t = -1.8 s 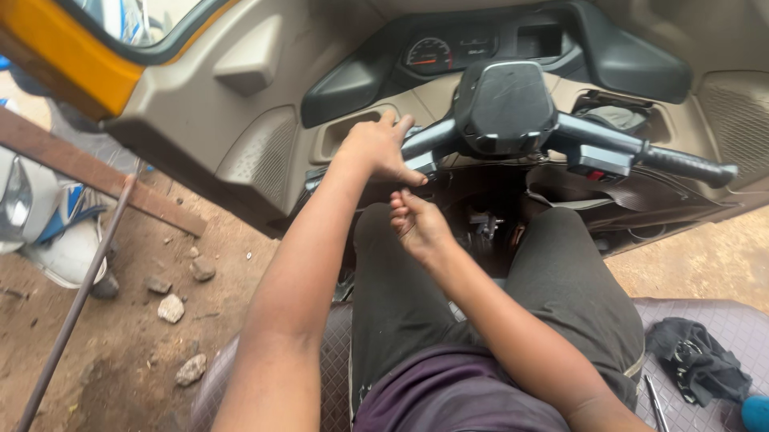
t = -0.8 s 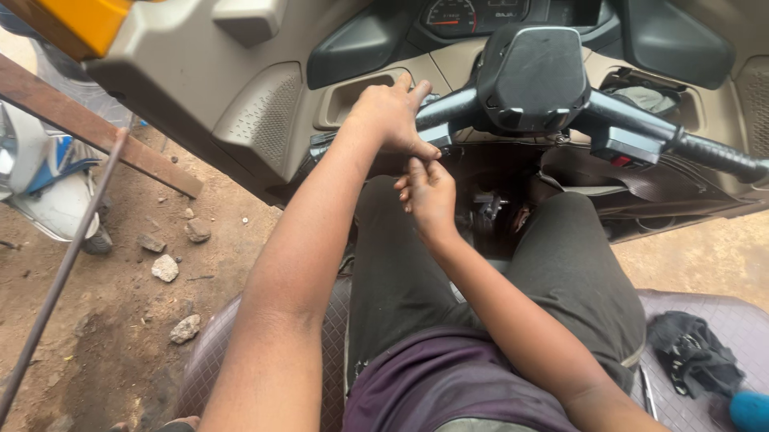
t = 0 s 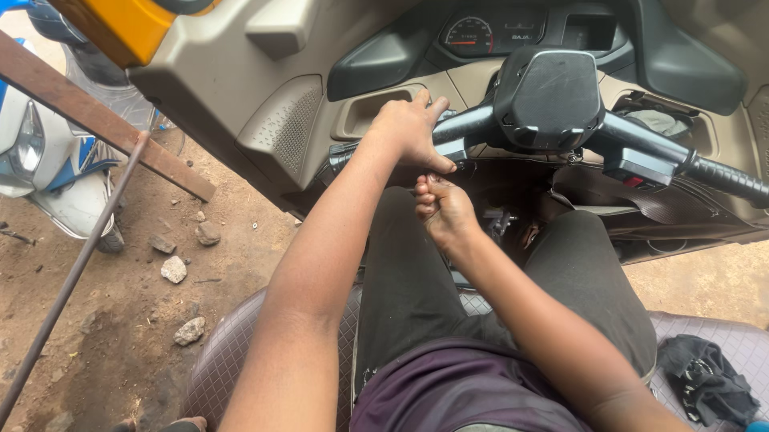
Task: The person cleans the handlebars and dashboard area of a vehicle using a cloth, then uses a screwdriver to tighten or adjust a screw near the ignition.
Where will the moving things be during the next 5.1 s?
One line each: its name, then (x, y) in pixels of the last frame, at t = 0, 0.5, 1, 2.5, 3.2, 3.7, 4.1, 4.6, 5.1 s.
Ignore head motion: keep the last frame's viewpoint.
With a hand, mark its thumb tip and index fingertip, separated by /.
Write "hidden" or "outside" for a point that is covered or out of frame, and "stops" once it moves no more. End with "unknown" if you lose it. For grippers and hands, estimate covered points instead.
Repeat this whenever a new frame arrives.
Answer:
right hand: (426, 174)/(422, 178) (426, 176)/(421, 189) (432, 175)/(421, 180) (430, 176)/(421, 183) (433, 174)/(428, 178) (428, 174)/(422, 182) (430, 171)/(422, 178) (425, 180)/(425, 179) (449, 197)/(437, 207)

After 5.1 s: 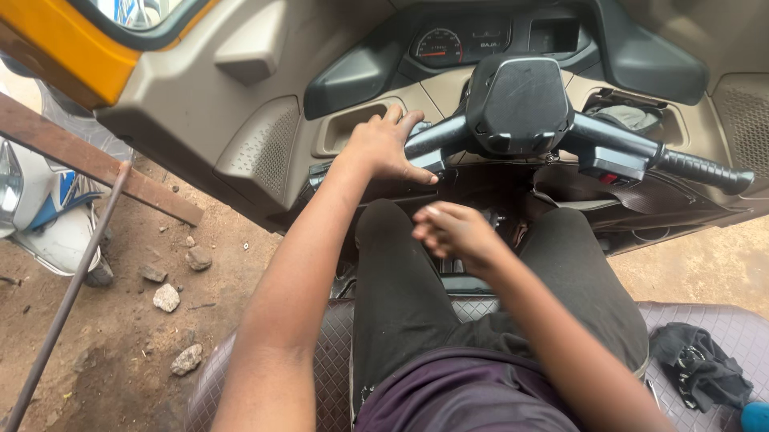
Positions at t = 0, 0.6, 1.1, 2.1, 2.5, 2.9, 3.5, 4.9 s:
green-handled screwdriver: (653, 404) (653, 404) (657, 415) (471, 265) (429, 262) (426, 264) stops
left hand: (430, 185)/(420, 116) (410, 117)/(380, 80) (420, 128)/(384, 77) (406, 228)/(420, 221) (410, 216)/(412, 209) (411, 217)/(412, 209) (414, 218)/(413, 212) (420, 238)/(435, 238)
right hand: (429, 210)/(419, 220) (655, 384)/(677, 404) (675, 397)/(688, 403) (466, 268)/(469, 280) (433, 262)/(432, 281) (433, 262)/(428, 279) (430, 265)/(422, 282) (436, 249)/(421, 269)

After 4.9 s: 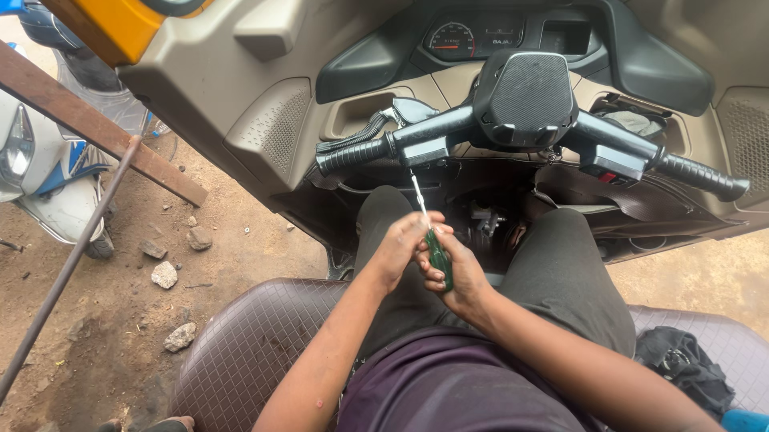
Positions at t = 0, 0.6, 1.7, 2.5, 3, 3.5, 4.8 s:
left hand: (425, 215)/(439, 218) (418, 182)/(422, 179) (442, 231)/(458, 229) (443, 232)/(458, 231) (430, 222)/(442, 224) (441, 223)/(438, 229) (443, 219)/(443, 230)
right hand: (440, 227)/(424, 245) (442, 231)/(424, 222) (441, 229)/(439, 245) (458, 236)/(442, 250) (440, 243)/(429, 260) (449, 246)/(435, 258) (445, 239)/(435, 250)

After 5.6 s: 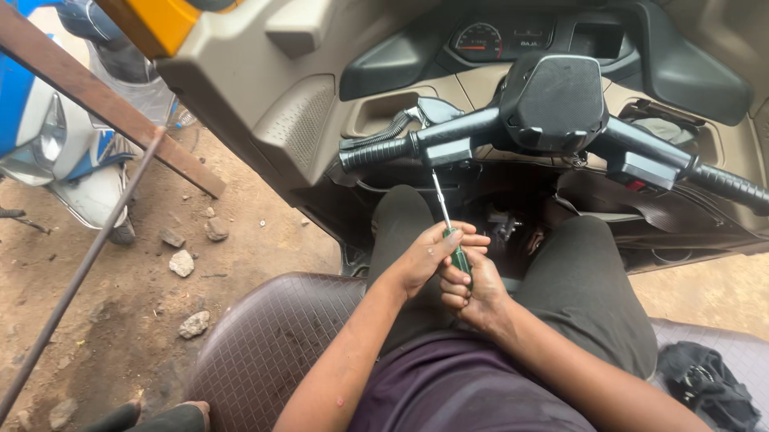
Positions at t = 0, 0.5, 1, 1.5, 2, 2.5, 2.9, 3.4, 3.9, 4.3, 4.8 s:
right hand: (457, 243)/(450, 260) (458, 244)/(444, 262) (452, 255)/(441, 271) (456, 260)/(457, 258) (457, 252)/(449, 260) (464, 251)/(451, 260) (454, 252)/(452, 264) (466, 251)/(450, 262) stops

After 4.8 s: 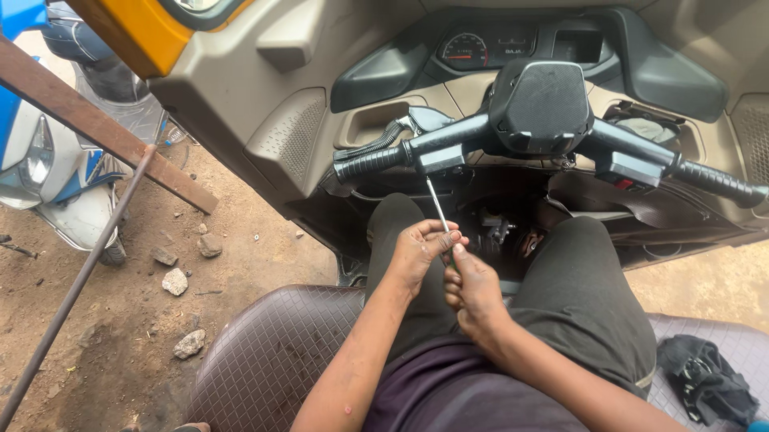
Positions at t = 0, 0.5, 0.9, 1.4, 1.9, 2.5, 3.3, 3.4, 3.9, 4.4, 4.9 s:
green-handled screwdriver: (449, 238) (452, 235) (458, 232) (456, 234) (453, 227) (457, 227) (451, 232) (447, 233) (462, 226) (459, 228) (450, 232)
left hand: (456, 233)/(458, 225) (457, 230)/(462, 225) (458, 229)/(462, 222) (458, 226)/(470, 226) (451, 220)/(474, 218) (457, 220)/(471, 217) (453, 224)/(469, 229) (453, 224)/(467, 230) (457, 222)/(476, 228) (454, 219)/(473, 221) (454, 224)/(462, 227)
right hand: (460, 245)/(449, 262) (462, 248)/(448, 252) (462, 244)/(458, 255) (469, 235)/(455, 259) (467, 229)/(451, 254) (465, 243)/(464, 241) (449, 243)/(436, 262) (452, 237)/(442, 260) (467, 231)/(453, 254) (475, 233)/(460, 252) (449, 240)/(441, 242)

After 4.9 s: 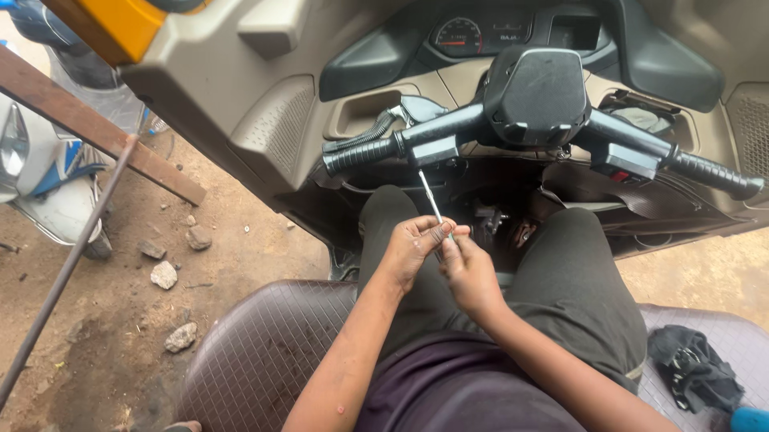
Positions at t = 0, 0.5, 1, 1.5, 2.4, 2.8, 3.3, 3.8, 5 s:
left hand: (449, 221)/(457, 223) (447, 220)/(458, 221) (459, 225)/(466, 226) (446, 227)/(455, 225) (451, 216)/(454, 210) (453, 211)/(466, 214) (444, 209)/(466, 208) (451, 214)/(461, 215) (447, 216)/(456, 217)
right hand: (444, 238)/(435, 239) (453, 239)/(444, 256) (465, 234)/(453, 241) (445, 248)/(447, 251) (456, 231)/(447, 244) (461, 231)/(449, 247) (455, 235)/(440, 246) (450, 240)/(443, 255) (446, 236)/(440, 256)

